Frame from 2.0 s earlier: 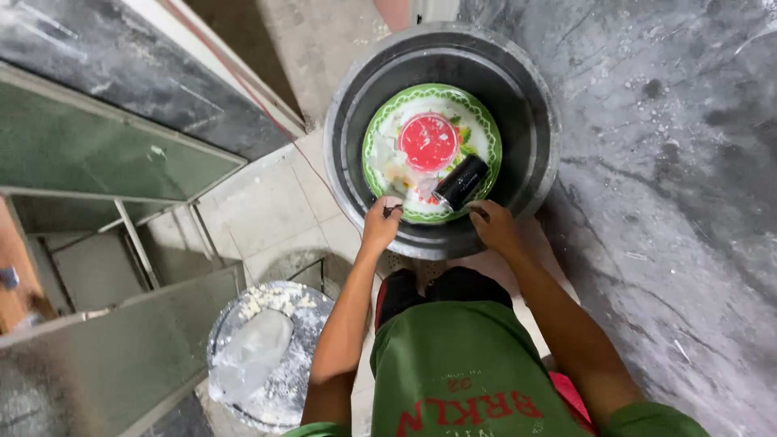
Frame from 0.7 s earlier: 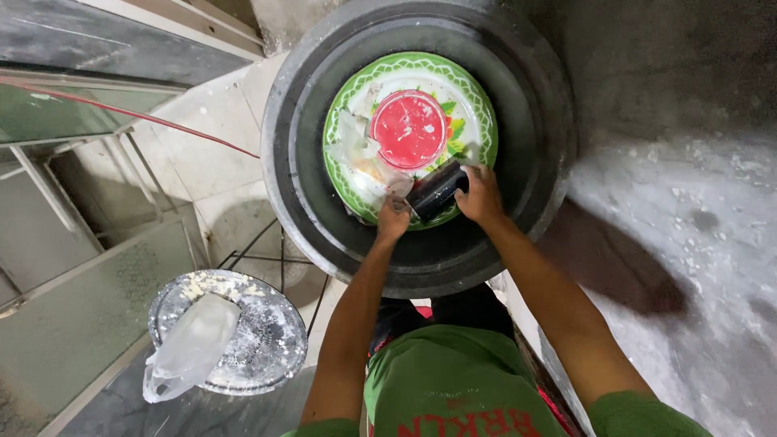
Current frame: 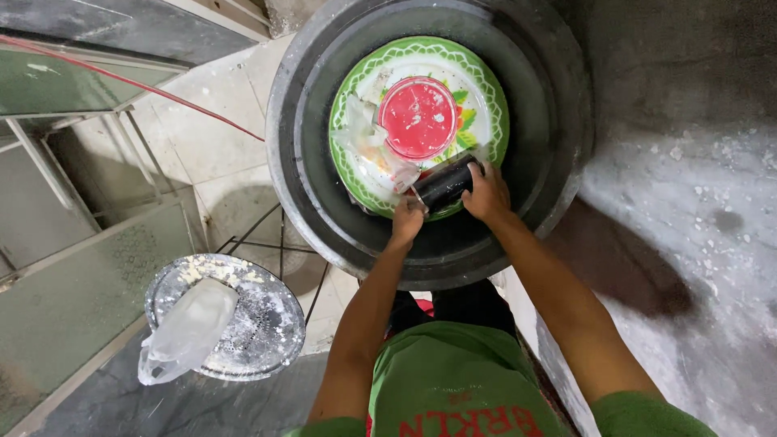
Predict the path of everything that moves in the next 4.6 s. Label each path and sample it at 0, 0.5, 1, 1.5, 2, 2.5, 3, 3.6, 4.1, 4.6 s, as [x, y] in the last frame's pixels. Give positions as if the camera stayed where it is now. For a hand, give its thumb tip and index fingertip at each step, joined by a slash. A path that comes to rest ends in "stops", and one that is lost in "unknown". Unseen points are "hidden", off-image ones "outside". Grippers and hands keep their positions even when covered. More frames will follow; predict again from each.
black steel mug: [446, 182] [458, 177] [459, 175] [434, 198] [429, 207] [417, 209] [408, 222] [384, 224] [373, 223] [370, 223]
left hand: [419, 207]/[421, 198] [452, 204]/[448, 189] [407, 204]/[408, 192] [420, 230]/[403, 188] [427, 233]/[408, 198] [426, 245]/[401, 210] [414, 249]/[397, 224] [396, 244]/[376, 226] [390, 241]/[361, 219] [387, 241]/[354, 219]
right hand: [465, 193]/[472, 162] [442, 201]/[441, 168] [447, 197]/[465, 156] [416, 226]/[446, 185] [411, 241]/[442, 198] [417, 241]/[427, 206] [411, 235]/[415, 214] [435, 193]/[430, 191] [428, 164]/[426, 172] [431, 148]/[429, 155]

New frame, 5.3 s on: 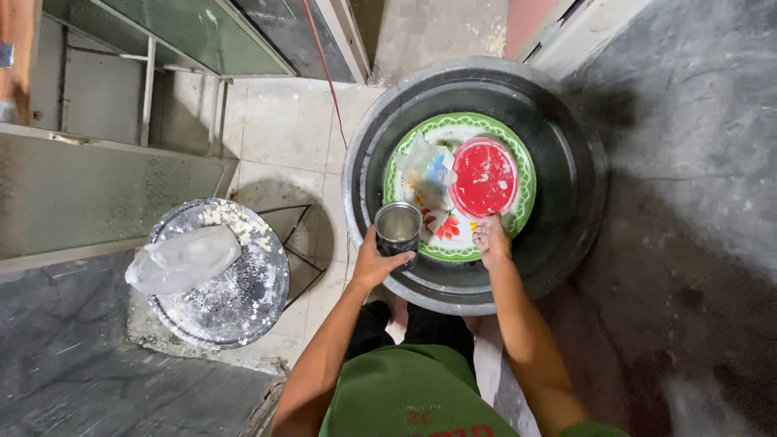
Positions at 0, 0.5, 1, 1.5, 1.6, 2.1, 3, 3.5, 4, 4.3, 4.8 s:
black steel mug: [398, 232] [375, 253] [293, 310] [257, 354] [257, 357] [252, 375] [265, 397] [263, 418] outside outside outside
round red plastic lid: [483, 178] [463, 214] [439, 224] stops
left hand: [411, 256]/[390, 225] [390, 277]/[364, 244] [307, 337]/[281, 295] [266, 385]/[245, 343] [265, 390]/[245, 348] [264, 399]/[237, 358] [271, 431]/[238, 384] outside/[239, 409] outside/[209, 436] outside outside
right hand: [489, 213]/[482, 223] [458, 226]/[451, 233] [376, 270]/[368, 258] [267, 377]/[269, 327] [266, 382]/[270, 330] [243, 406]/[254, 352] [267, 428]/[271, 368] outside/[263, 383] outside/[225, 425] outside outside

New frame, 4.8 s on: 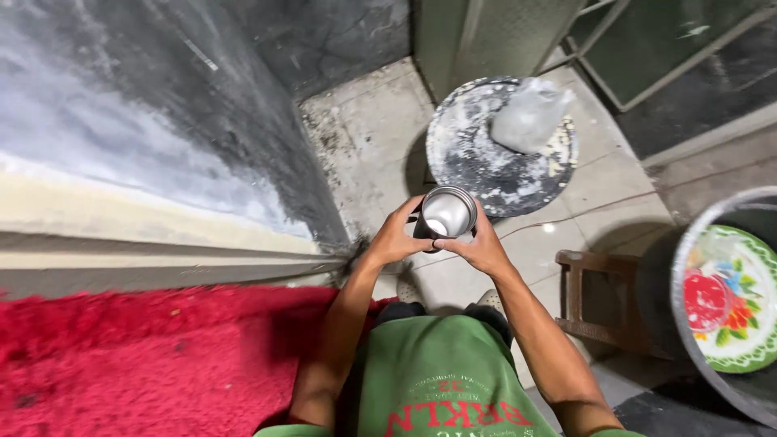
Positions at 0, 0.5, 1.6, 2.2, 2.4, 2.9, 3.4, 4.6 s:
black steel mug: [447, 216] [351, 230] [309, 291] [298, 386] [293, 435] outside outside outside
red fuzzy curtain: [152, 364] [152, 364] [152, 364] outside outside outside outside [479, 351]
left hand: [437, 246]/[432, 197] [354, 258]/[334, 215] [330, 314]/[290, 291] [330, 395]/[281, 388] outside outside outside outside
right hand: [438, 244]/[454, 197] [351, 259]/[352, 207] [331, 313]/[292, 271] [327, 401]/[274, 363] outside/[269, 410] outside outside outside

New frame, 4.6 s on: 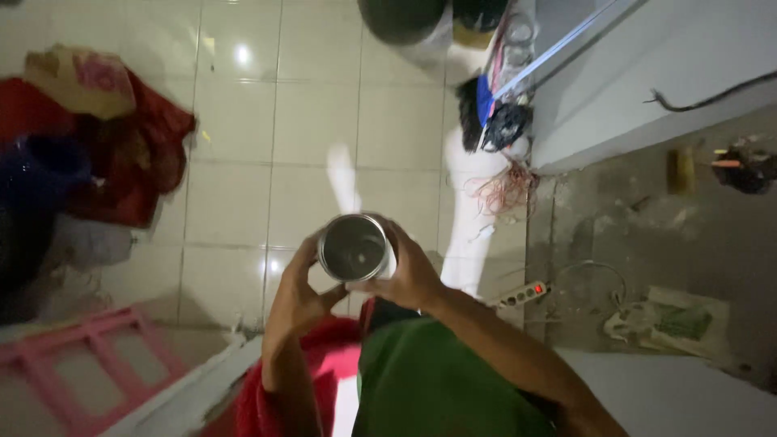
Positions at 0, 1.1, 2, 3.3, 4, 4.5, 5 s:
black steel mug: [356, 249] outside outside outside outside outside outside
left hand: [354, 284]/[337, 225] outside outside outside outside outside outside
right hand: [352, 286]/[365, 216] outside outside outside outside outside outside

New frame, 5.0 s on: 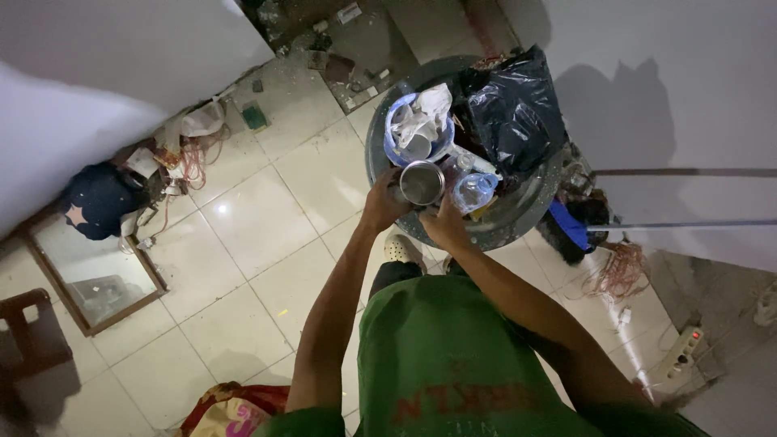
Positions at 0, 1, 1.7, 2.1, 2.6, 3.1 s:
left hand: [417, 206]/[402, 169] [407, 247]/[396, 221] [568, 284]/[567, 270] [713, 373]/[720, 358] outside outside
right hand: [423, 215]/[441, 185] [436, 245]/[440, 230] [625, 337]/[625, 322] outside outside outside

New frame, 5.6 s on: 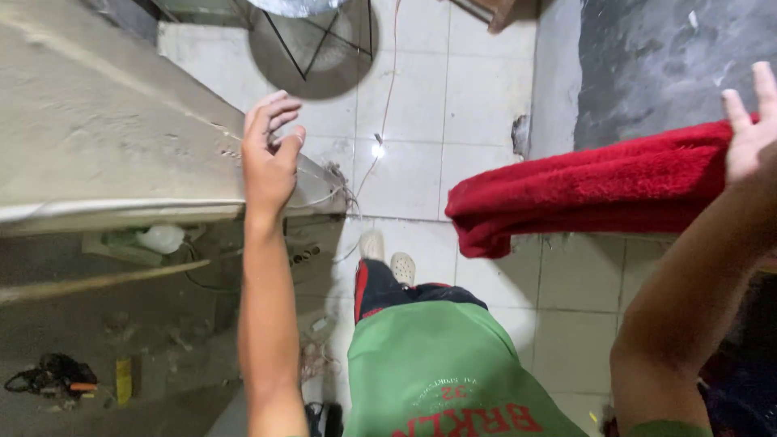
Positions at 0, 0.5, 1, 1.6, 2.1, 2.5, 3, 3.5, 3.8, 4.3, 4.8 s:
red fuzzy curtain: [607, 188] [591, 151] [573, 110] outside stops
left hand: [300, 133]/[295, 105] [292, 70]/[273, 47] outside outside outside outside outside outside outside outside outside

